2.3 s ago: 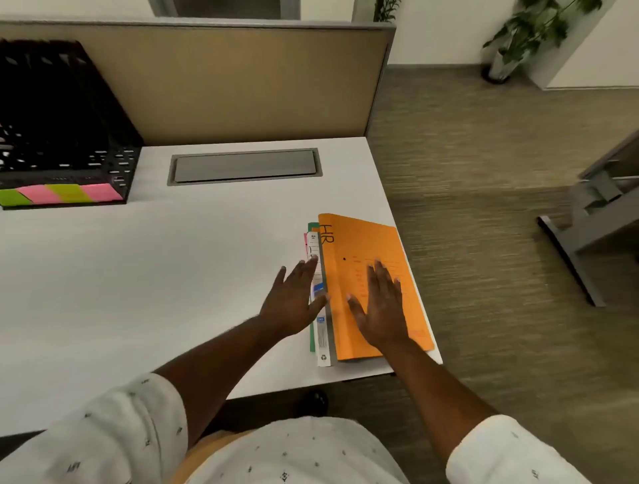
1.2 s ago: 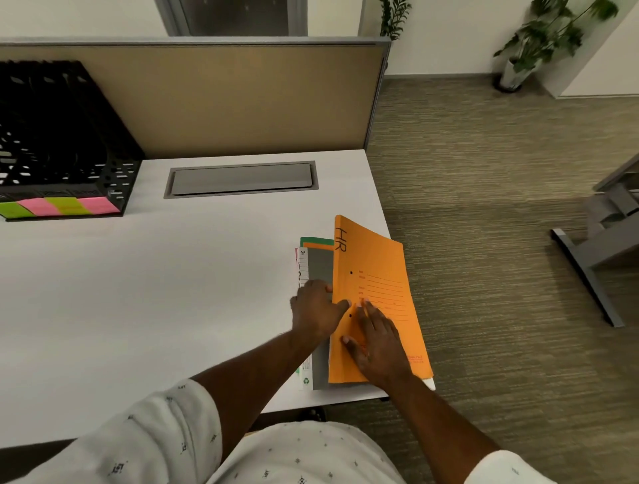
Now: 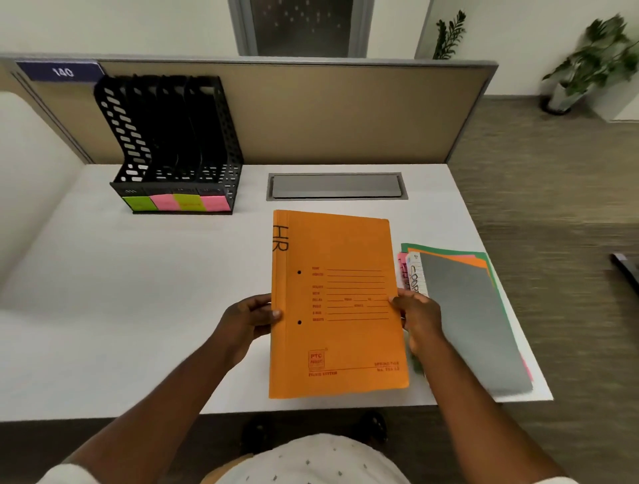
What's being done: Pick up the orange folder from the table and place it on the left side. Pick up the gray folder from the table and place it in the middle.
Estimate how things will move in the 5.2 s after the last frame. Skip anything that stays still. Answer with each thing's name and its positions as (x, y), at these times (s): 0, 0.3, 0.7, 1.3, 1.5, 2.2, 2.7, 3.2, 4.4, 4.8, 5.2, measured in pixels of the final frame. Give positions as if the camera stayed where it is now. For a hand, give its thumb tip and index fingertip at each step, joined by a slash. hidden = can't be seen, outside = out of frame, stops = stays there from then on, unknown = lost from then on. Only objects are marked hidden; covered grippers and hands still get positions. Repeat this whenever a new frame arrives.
orange HR folder: (335, 302) (271, 311) (196, 322) (111, 344) (102, 339) (84, 325) (76, 330) (80, 302) stops
left hand: (274, 310)/(276, 298) (195, 322)/(203, 309) (107, 336)/(119, 323) outside/(7, 352) outside outside outside (65, 364)/(63, 327) (314, 313)/(306, 279) (420, 323)/(394, 306) (440, 308)/(435, 320)
right hand: (390, 299)/(391, 291) (321, 311)/(324, 303) (237, 314)/(241, 305) (130, 351)/(136, 330) (113, 339)/(123, 321) (71, 327)/(101, 310) (64, 334)/(104, 308) (125, 372)/(161, 336) (354, 323)/(381, 297) (454, 327)/(465, 306) (465, 343)/(475, 318)

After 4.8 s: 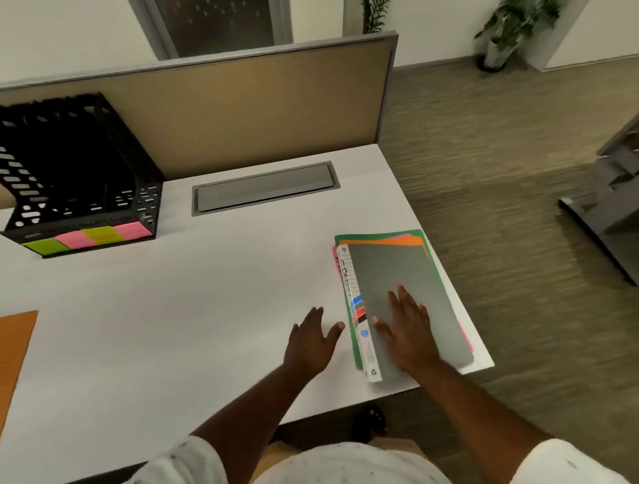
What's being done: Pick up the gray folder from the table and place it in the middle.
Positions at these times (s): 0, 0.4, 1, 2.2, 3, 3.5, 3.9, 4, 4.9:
gray SPORTS folder: (403, 302) (400, 306) (401, 305) (260, 353) (155, 359) (116, 360) (112, 359) (110, 360) (85, 363)
left hand: (344, 322)/(322, 307) (364, 301)/(364, 313) (371, 317)/(365, 322) (155, 387)/(176, 370) (32, 386)/(52, 376) (26, 378)/(16, 367) (24, 388)/(3, 358) (22, 387)/(3, 356) (118, 369)/(101, 334)
right hand: (379, 318)/(392, 293) (397, 331)/(407, 301) (396, 339)/(398, 304) (286, 355)/(306, 336) (189, 354)/(189, 337) (121, 371)/(138, 345) (102, 375)/(139, 344) (100, 373)/(138, 342) (148, 362)/(181, 322)

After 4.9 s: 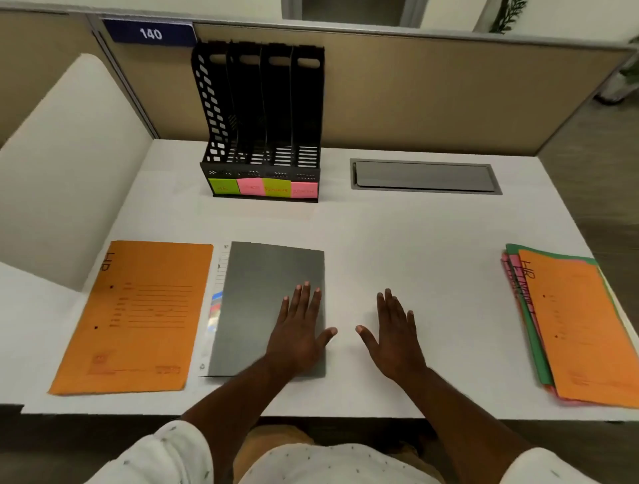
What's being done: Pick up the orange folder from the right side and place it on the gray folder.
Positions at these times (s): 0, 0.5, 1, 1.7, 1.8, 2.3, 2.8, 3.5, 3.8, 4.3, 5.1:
bright orange HR folder: (579, 324) (579, 324) (579, 324) (584, 328) (585, 328) (543, 325) (436, 317) (344, 326) (305, 322) (218, 288) (146, 313)
left hand: (333, 326)/(315, 287) (477, 342)/(449, 300) (560, 355)/(517, 323) (583, 352)/(579, 350) (581, 351)/(574, 350) (529, 345)/(525, 337) (397, 336)/(399, 330) (286, 369)/(289, 358) (241, 371)/(247, 358) (136, 313)/(143, 308) (69, 323)/(66, 326)
right hand: (362, 326)/(382, 295) (495, 336)/(503, 301) (569, 357)/(584, 331) (595, 363)/(581, 341) (595, 365)/(579, 342) (576, 348)/(570, 333) (472, 334)/(492, 321) (381, 350)/(386, 338) (338, 347)/(343, 331) (245, 300)/(250, 303) (168, 319)/(180, 312)

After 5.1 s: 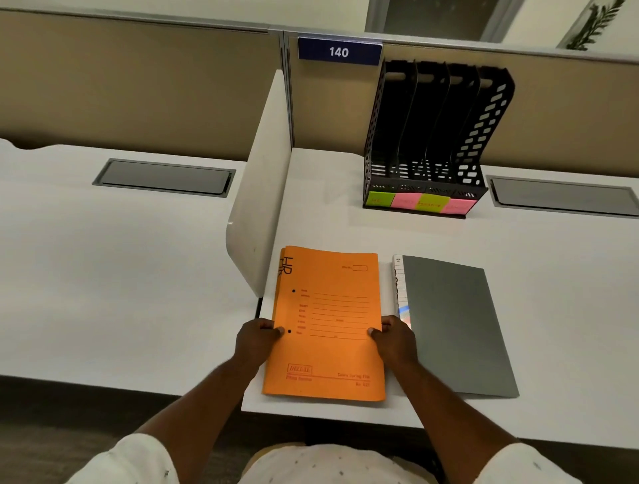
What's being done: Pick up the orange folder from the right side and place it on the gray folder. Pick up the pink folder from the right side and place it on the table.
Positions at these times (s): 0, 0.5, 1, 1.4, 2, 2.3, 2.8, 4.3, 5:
bright orange HR folder: (327, 321) (326, 321) (328, 321) (306, 316) stops
left hand: (280, 329)/(279, 332) (278, 328)/(278, 326) (318, 322)/(297, 297) (387, 345)/(359, 306) (564, 400)/(530, 349) (631, 407)/(601, 356) outside outside outside
right hand: (370, 331)/(376, 324) (364, 332)/(370, 328) (374, 326)/(393, 302) (437, 348)/(458, 319) (620, 415)/(632, 377) outside outside outside outside

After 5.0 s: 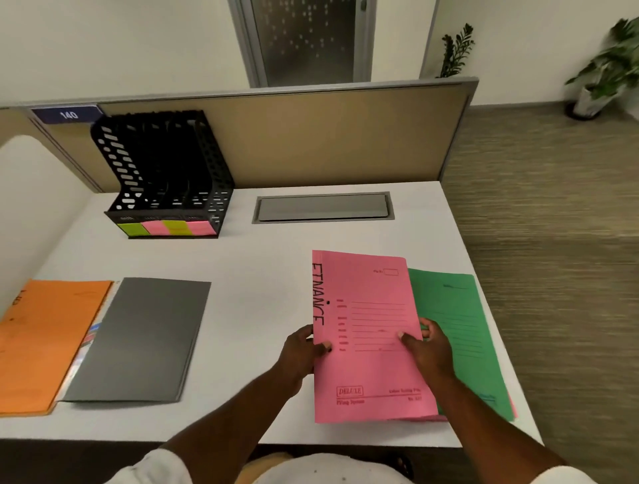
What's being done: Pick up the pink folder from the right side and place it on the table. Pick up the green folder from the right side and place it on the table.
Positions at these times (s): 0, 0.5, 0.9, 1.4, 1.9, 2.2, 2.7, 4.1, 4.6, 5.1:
pink FINANCE folder: (368, 335) (277, 349) (262, 341) (259, 341) (251, 339) stops
green ADMIN folder: (457, 337) (457, 337) (457, 337) (457, 337) (457, 337) (457, 337) (433, 341) (413, 332) (347, 336) (345, 341)
left hand: (325, 347)/(323, 333) (222, 361)/(223, 340) (220, 350)/(217, 335) (217, 359)/(211, 326) (253, 350)/(248, 322) (325, 356)/(310, 328) (411, 357)/(392, 354) (384, 361)/(381, 350) (314, 371)/(310, 362) (312, 373)/(301, 361)
right hand: (395, 335)/(414, 323) (299, 354)/(310, 338) (280, 349)/(288, 335) (270, 358)/(295, 332) (307, 358)/(332, 329) (368, 357)/(389, 327) (464, 367)/(484, 341) (441, 357)/(459, 340) (369, 360)/(382, 334) (361, 369)/(374, 344)

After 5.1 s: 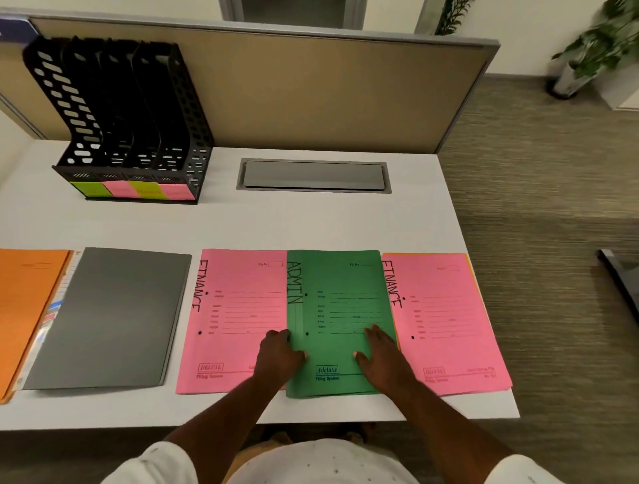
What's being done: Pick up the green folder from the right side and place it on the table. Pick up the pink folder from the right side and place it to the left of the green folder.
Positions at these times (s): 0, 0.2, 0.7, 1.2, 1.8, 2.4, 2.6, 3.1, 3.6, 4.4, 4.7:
pink FINANCE folder: (443, 319) (443, 319) (443, 319) (443, 319) (446, 323) (452, 322) (453, 325) (423, 324) (292, 328) (228, 318) (222, 317)
left hand: (306, 355)/(294, 342) (306, 352)/(292, 335) (304, 362)/(293, 324) (336, 342)/(324, 313) (410, 331)/(406, 330) (416, 327)/(410, 320) (417, 330)/(412, 318) (377, 327)/(377, 312) (236, 332)/(241, 319) (185, 321)/(184, 314) (181, 316)/(183, 311)
right hand: (356, 350)/(368, 324) (356, 350)/(367, 325) (357, 351)/(368, 324) (381, 340)/(392, 312) (478, 349)/(496, 328) (483, 350)/(498, 331) (486, 348)/(500, 330) (449, 330)/(463, 313) (329, 337)/(344, 318) (252, 340)/(279, 314) (246, 337)/(266, 320)

